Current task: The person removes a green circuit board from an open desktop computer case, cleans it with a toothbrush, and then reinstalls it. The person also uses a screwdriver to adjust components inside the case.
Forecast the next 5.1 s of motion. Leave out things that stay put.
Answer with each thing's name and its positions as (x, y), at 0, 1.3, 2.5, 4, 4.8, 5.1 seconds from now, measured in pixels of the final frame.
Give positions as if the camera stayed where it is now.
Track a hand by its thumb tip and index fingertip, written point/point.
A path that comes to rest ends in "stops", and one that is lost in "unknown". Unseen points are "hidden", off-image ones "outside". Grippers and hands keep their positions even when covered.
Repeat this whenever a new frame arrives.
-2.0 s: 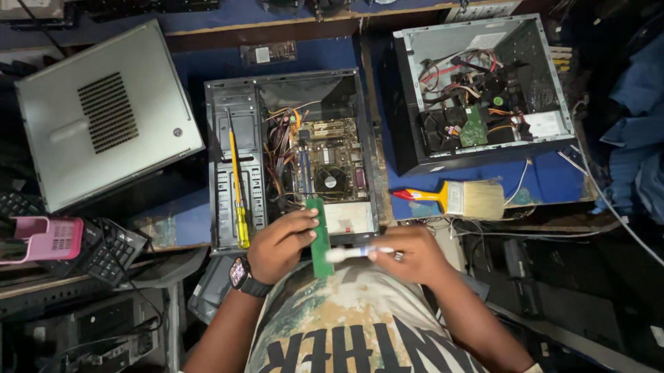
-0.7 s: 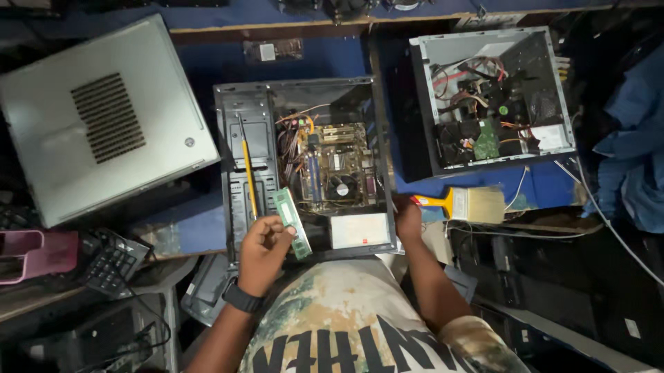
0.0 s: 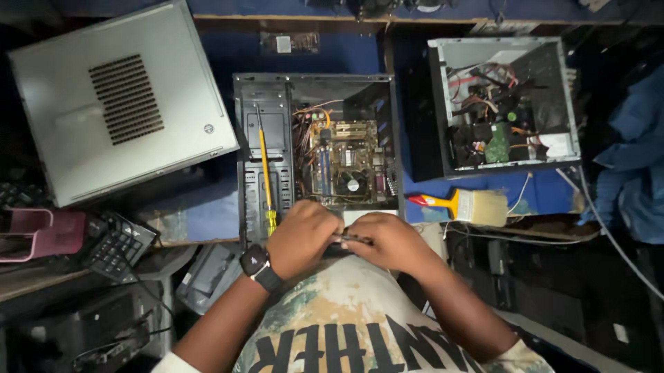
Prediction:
green RAM circuit board: (347, 237) (333, 170) (331, 170) (330, 164) stops
left hand: (337, 240)/(341, 228) (265, 215)/(253, 203) (267, 213)/(258, 202) stops
right hand: (352, 249)/(352, 238) (333, 180)/(341, 170) (331, 179)/(336, 173) (331, 175)/(334, 167) (336, 188)/(335, 164) (333, 185)/(339, 169)

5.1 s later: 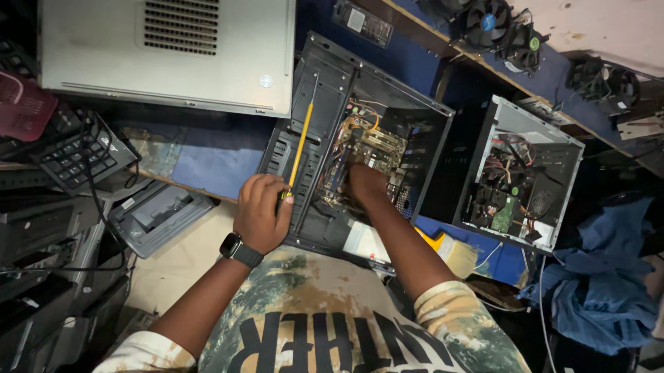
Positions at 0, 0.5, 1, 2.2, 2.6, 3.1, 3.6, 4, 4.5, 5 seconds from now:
left hand: (288, 200)/(286, 187) (290, 204)/(286, 191) (289, 208)/(285, 196) (304, 216)/(291, 198) (297, 216)/(286, 199) (287, 206)/(281, 194) stops
right hand: (343, 188)/(355, 176) (351, 181)/(355, 163) (354, 176)/(362, 146) (346, 210)/(351, 195) (356, 181)/(361, 172) (357, 175)/(364, 148) (353, 174)/(362, 148) (348, 179)/(363, 147) (350, 188)/(364, 145) (346, 209)/(345, 150)

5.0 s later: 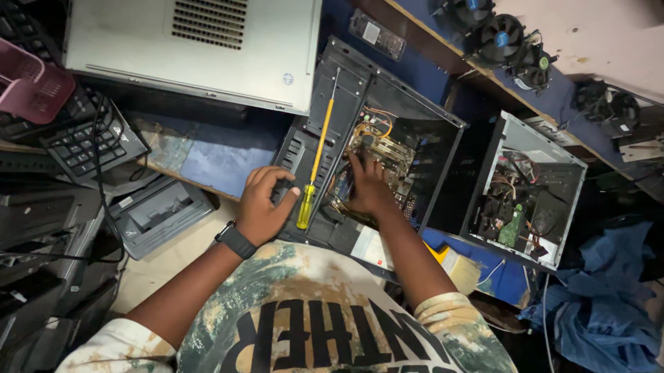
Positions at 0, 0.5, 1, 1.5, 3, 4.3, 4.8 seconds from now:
right hand: (347, 208)/(349, 149) (344, 210)/(350, 150) (352, 183)/(361, 176) (356, 177)/(361, 179) (351, 175)/(357, 178) (347, 174)/(359, 166) (349, 177)/(359, 153)

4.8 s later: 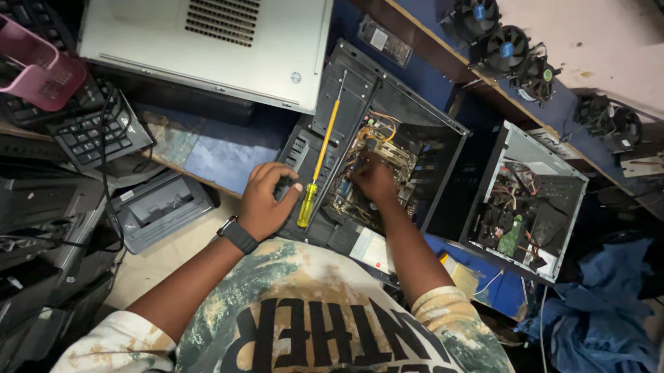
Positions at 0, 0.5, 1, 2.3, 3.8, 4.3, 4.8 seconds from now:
right hand: (351, 176)/(362, 153) (345, 200)/(363, 147) (341, 203)/(355, 149) (355, 171)/(362, 151) (343, 195)/(350, 166) (342, 196)/(352, 165) (342, 188)/(353, 164)

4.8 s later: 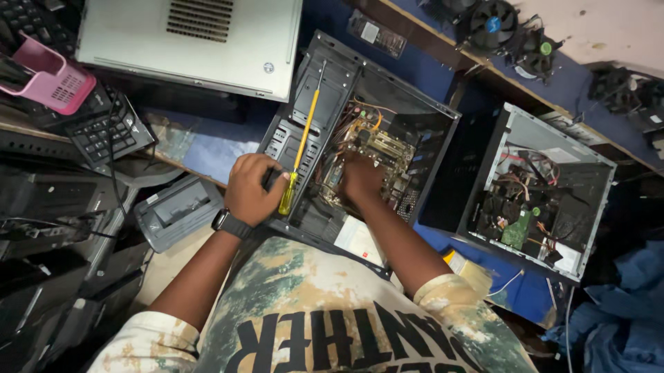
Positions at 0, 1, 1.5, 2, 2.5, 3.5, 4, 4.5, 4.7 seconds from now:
green RAM circuit board: hidden (341, 173) (341, 171) (347, 160) (348, 160) (346, 173) stops
white toothbrush: hidden hidden hidden hidden hidden hidden hidden (419, 208) (375, 180)
left hand: (284, 176)/(276, 169) (282, 179)/(273, 174) (280, 179)/(271, 174) (281, 174)/(272, 168) (284, 172)/(275, 166) (299, 192)/(293, 171) (306, 192)/(295, 170) (296, 183)/(294, 166) (295, 183)/(292, 166)
right hand: (342, 182)/(351, 157) (337, 198)/(351, 154) (336, 196)/(348, 156) (342, 172)/(353, 142) (342, 173)/(354, 143) (425, 248)/(425, 244) (399, 237)/(401, 232) (413, 234)/(422, 214) (378, 194)/(376, 177)

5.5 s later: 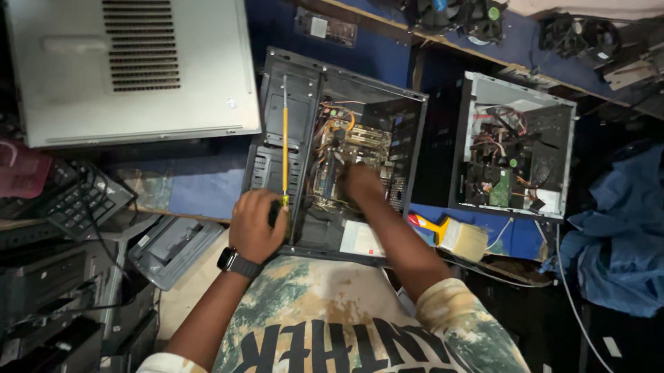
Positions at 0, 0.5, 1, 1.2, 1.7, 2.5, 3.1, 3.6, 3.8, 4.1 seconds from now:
white toothbrush: (347, 166) (344, 184) (370, 150) (371, 151) (375, 153) (380, 156) (363, 155) (374, 167) (374, 167) hidden
left hand: (283, 209)/(278, 198) (284, 209)/(278, 198) (286, 211)/(280, 202) (286, 211)/(279, 202) (285, 214)/(281, 203) (276, 220)/(272, 207) stops
right hand: (344, 179)/(349, 174) (343, 187)/(342, 180) (367, 155)/(366, 151) (367, 155)/(367, 151) (367, 158)/(367, 153) (372, 160)/(375, 158) (368, 169)/(367, 166) (368, 181)/(375, 174) (368, 177)/(375, 174) (377, 172)/(381, 171)

